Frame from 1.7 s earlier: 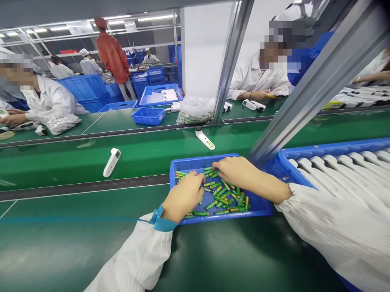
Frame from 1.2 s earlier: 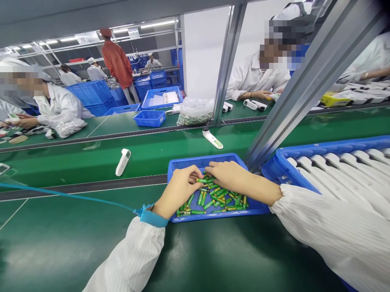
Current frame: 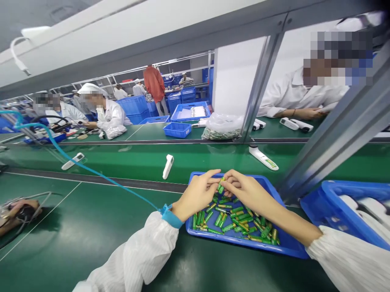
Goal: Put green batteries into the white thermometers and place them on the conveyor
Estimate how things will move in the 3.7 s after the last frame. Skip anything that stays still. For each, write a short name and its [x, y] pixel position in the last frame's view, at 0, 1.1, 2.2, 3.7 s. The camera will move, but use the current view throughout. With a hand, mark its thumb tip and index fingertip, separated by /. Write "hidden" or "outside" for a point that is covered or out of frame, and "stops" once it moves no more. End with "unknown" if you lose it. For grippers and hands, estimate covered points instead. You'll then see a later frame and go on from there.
white thermometer: [168, 166] [201, 163] [217, 167] [207, 162]
pair of green batteries: [221, 186] [223, 168] [220, 181] [214, 174]
left hand: [219, 186]/[224, 172] [198, 156]/[212, 162] [234, 192]/[230, 171] [222, 170]/[213, 160]
right hand: [219, 181]/[224, 184] [232, 172]/[224, 172] [230, 175]/[224, 173] [250, 205]/[251, 203]

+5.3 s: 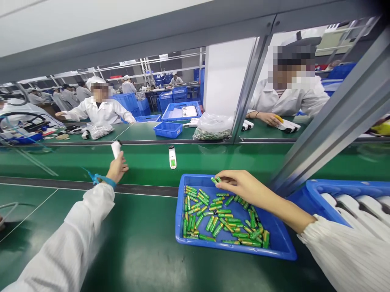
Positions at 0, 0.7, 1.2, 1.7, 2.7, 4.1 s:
white thermometer: [117, 152] [217, 163] [205, 172] [199, 168] [211, 166] [212, 170]
pair of green batteries: [216, 179] [221, 177] [223, 184] [217, 181] [223, 184] [218, 195]
left hand: [128, 149]/[133, 153] [230, 190]/[216, 155] [235, 208]/[217, 171] [230, 196]/[218, 166] [234, 199]/[221, 167] [229, 181]/[220, 171]
right hand: [216, 184]/[215, 183] [221, 183]/[218, 183] [222, 188]/[226, 189] [219, 189]/[218, 183] [219, 187]/[227, 195] [217, 189]/[224, 180]

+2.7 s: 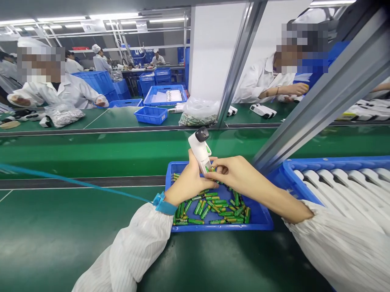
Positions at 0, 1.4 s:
pair of green batteries: [211, 170] [206, 181]
left hand: [221, 184]/[208, 153] [217, 166]/[207, 157]
right hand: [206, 173]/[214, 180] [204, 175]/[211, 165]

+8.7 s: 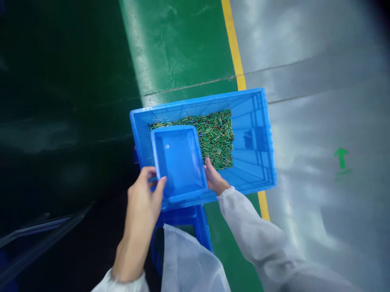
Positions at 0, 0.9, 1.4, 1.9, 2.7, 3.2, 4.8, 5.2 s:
small blue plastic tray: [179, 163] [224, 148] [206, 152] [186, 156] [185, 157] [190, 156] hidden hidden
heap of green batteries: hidden hidden hidden hidden [181, 156] [189, 155] hidden hidden
left hand: [164, 175]/[158, 170] [172, 175]/[162, 166] [173, 164]/[167, 162] [171, 157]/[168, 159] [189, 162]/[185, 157] [184, 164]/[185, 151] unknown
right hand: [191, 164]/[187, 163] [223, 162]/[231, 151] [204, 167]/[210, 155] [184, 170]/[190, 158] [188, 167]/[189, 158] [194, 161]/[192, 162] unknown

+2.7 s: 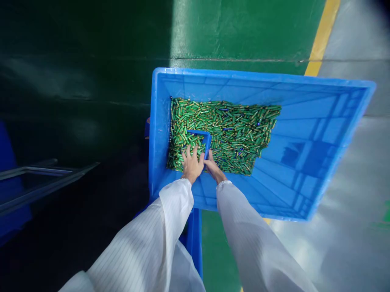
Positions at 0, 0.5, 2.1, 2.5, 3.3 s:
heap of green batteries: [195, 144] [206, 147] hidden hidden hidden
right hand: [199, 159]/[202, 149] [208, 155]/[205, 154] unknown

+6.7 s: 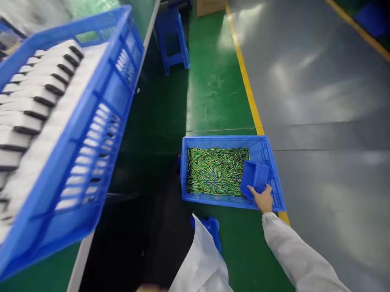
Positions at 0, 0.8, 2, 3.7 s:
small blue plastic tray: [255, 179] [243, 164] [226, 166] [204, 171]
left hand: [186, 225]/[183, 210] [199, 157]/[193, 154] [219, 167]/[220, 164] [203, 172]/[200, 171]
right hand: [248, 184]/[266, 184] [237, 169]/[250, 166] [219, 174]/[229, 170] [205, 179]/[208, 174]

